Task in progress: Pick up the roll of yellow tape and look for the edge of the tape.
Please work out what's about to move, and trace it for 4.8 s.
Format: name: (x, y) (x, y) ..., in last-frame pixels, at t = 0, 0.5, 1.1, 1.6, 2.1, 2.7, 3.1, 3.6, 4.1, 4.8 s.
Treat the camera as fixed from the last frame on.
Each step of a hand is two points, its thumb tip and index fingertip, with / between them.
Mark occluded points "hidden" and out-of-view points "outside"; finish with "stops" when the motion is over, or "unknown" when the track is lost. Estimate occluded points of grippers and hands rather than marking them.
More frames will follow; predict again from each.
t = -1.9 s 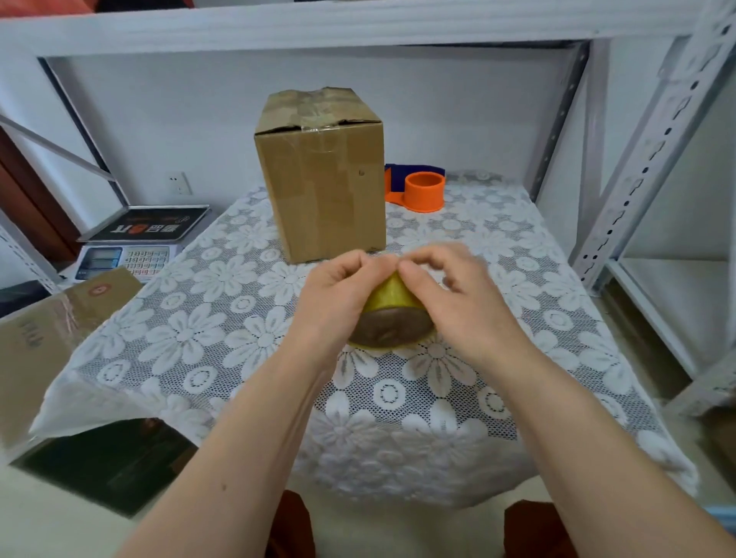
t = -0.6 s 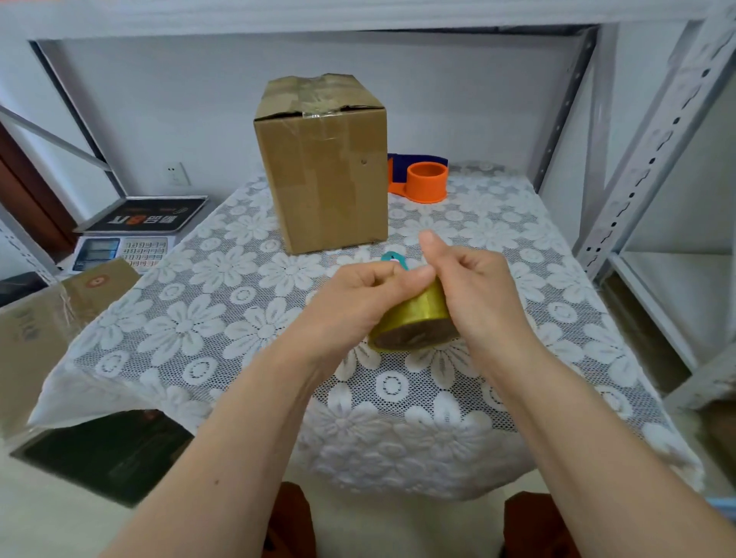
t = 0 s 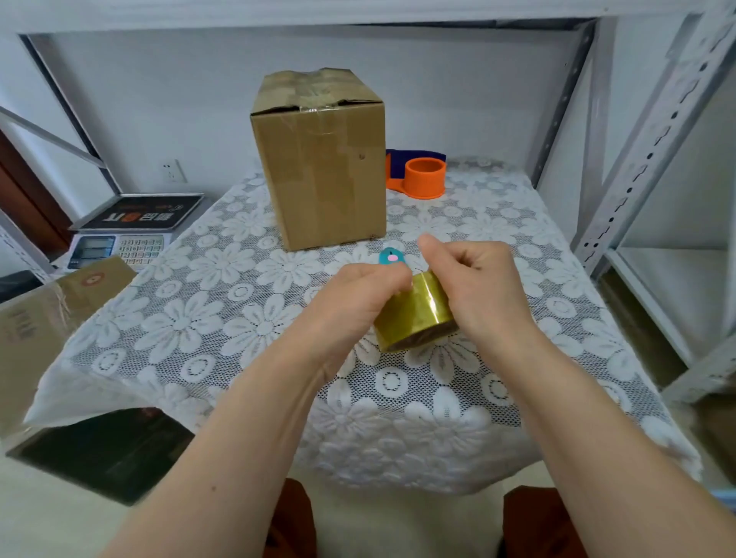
yellow tape roll: (414, 311) (411, 309) (409, 303) (413, 303) (421, 305) (422, 301) (382, 273) (385, 272) (376, 269) (373, 279)
left hand: (420, 283)/(411, 287) (418, 282)/(410, 304) (413, 272)/(404, 303) (420, 269)/(408, 304) (424, 285)/(427, 308) (446, 319)/(433, 313) (396, 288)/(398, 278) (399, 293)/(401, 240) (398, 295)/(401, 248) (391, 307)/(409, 260)
right hand: (419, 231)/(447, 290) (418, 230)/(453, 299) (419, 223)/(452, 285) (421, 221)/(456, 283) (425, 224)/(459, 288) (429, 223)/(452, 286) (408, 236)/(407, 239) (380, 274)/(382, 256) (379, 279)/(379, 270) (388, 274)/(391, 274)

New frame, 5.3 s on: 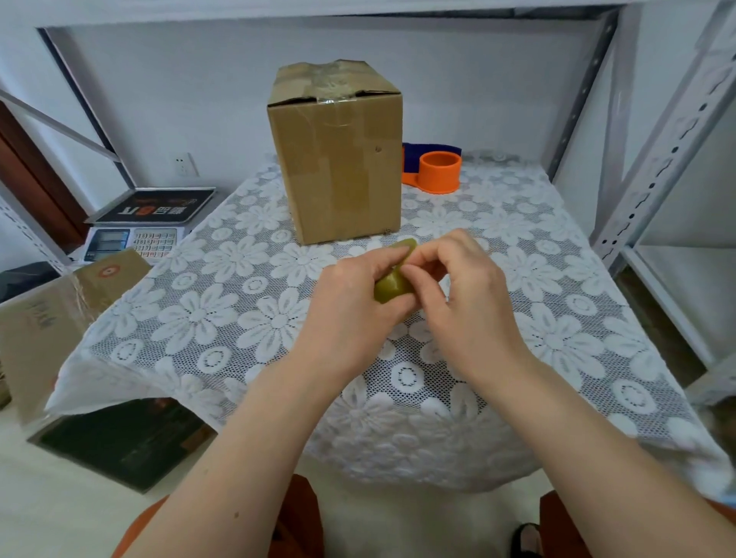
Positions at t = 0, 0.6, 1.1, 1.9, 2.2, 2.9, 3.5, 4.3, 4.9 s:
yellow tape roll: (393, 276) (394, 284) (398, 276) (407, 236) (380, 238) (385, 243) (383, 250) (382, 248) (383, 242)
left hand: (419, 299)/(431, 255) (416, 310)/(412, 244) (423, 296)/(422, 273) (403, 244)/(410, 227) (405, 255)/(384, 225) (382, 226)/(393, 230) (379, 233)/(383, 238) (371, 235)/(379, 239) (378, 224)/(406, 220)
right hand: (405, 266)/(408, 270) (419, 261)/(420, 266) (421, 257)/(422, 263) (425, 243)/(421, 231) (390, 268)/(403, 248) (397, 258)/(409, 266) (405, 258)/(415, 271) (408, 254)/(412, 263) (415, 253)/(424, 257)

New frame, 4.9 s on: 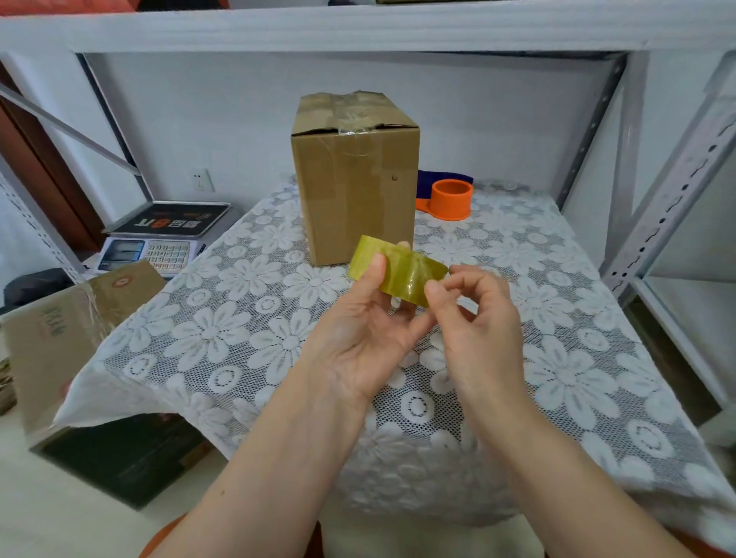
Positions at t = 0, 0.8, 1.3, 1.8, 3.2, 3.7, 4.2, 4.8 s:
yellow tape roll: (398, 270) (392, 256) (390, 257) (387, 262) (417, 234) (413, 246) (429, 239) (429, 256)
left hand: (395, 254)/(422, 250) (403, 254)/(413, 241) (398, 250)/(409, 241) (384, 244)/(401, 245) (414, 253)/(417, 244) (406, 247)/(400, 247) (418, 259)/(412, 226) (428, 258)/(436, 259)
right hand: (429, 282)/(438, 287) (417, 270)/(427, 285) (427, 279)/(436, 283) (419, 288)/(427, 297) (445, 259)/(441, 266) (432, 274)/(432, 290) (455, 258)/(458, 276) (472, 244)/(448, 268)

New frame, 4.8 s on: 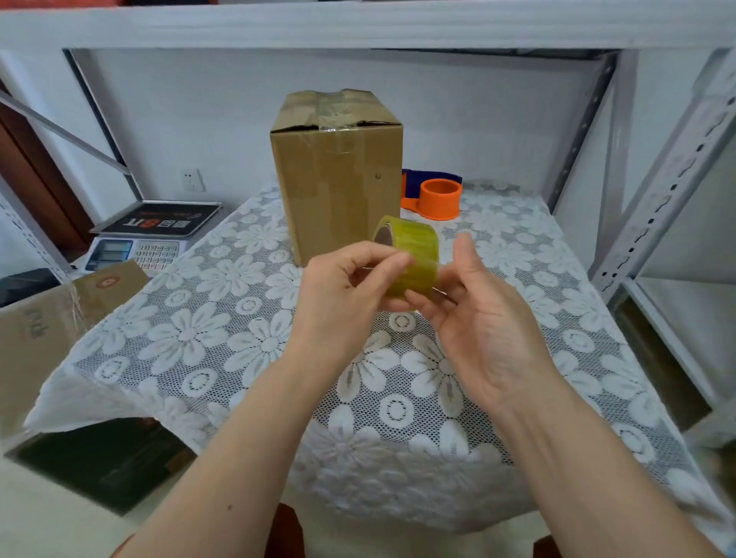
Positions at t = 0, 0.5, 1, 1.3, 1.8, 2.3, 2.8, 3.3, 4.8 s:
yellow tape roll: (407, 255) (403, 274) (403, 277) (404, 274) (403, 276) (399, 285) (405, 282) (406, 280) (428, 269)
left hand: (406, 258)/(414, 258) (387, 252)/(403, 260) (402, 273)/(397, 262) (398, 263)/(395, 262) (396, 261)/(394, 267) (402, 265)/(395, 275) (408, 272)/(394, 276) (384, 252)/(386, 250) (397, 249)/(393, 235)
right hand: (450, 243)/(424, 268) (426, 266)/(430, 262) (431, 266)/(427, 265) (430, 267)/(430, 260) (428, 265)/(427, 269) (420, 270)/(425, 280) (417, 278)/(430, 286) (427, 265)/(447, 262) (433, 264)/(430, 260)

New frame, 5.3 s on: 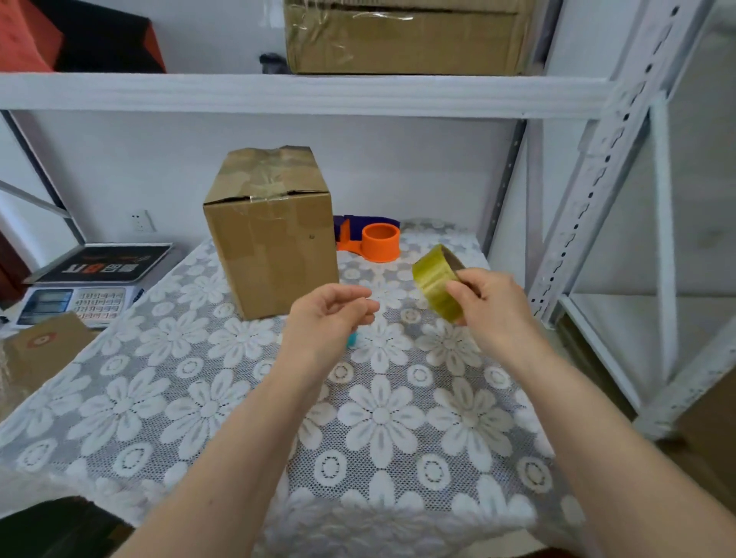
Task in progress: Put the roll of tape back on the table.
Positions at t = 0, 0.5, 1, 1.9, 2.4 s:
yellow tape roll: (440, 282) (438, 236) (430, 247) stops
small teal box cutter: (351, 339) (351, 339) (351, 339) (475, 260) (463, 257)
left hand: (367, 303)/(371, 293) (344, 271)/(351, 276) (316, 271)/(312, 296) (366, 278)/(353, 295) (364, 280)/(352, 303)
right hand: (448, 280)/(449, 301) (427, 248)/(428, 245) (364, 281)/(365, 277) (467, 272)/(480, 250) (464, 262)/(469, 261)

